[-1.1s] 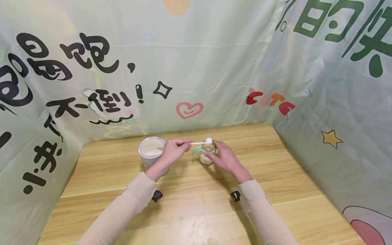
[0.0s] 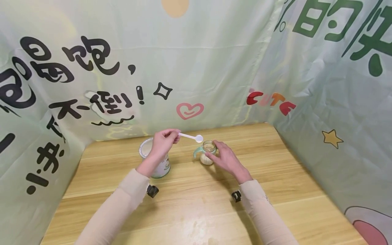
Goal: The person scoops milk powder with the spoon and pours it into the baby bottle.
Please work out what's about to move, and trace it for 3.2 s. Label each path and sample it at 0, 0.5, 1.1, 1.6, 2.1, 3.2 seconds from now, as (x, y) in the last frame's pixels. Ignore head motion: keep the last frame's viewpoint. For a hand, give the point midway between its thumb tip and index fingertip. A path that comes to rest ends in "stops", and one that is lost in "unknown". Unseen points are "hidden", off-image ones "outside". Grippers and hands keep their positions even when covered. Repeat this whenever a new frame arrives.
white plastic measuring spoon: (191, 137) (174, 132) (159, 133) (150, 137) (147, 140) (147, 148)
left hand: (182, 132) (165, 127) (148, 128) (140, 132) (138, 135) (146, 142)

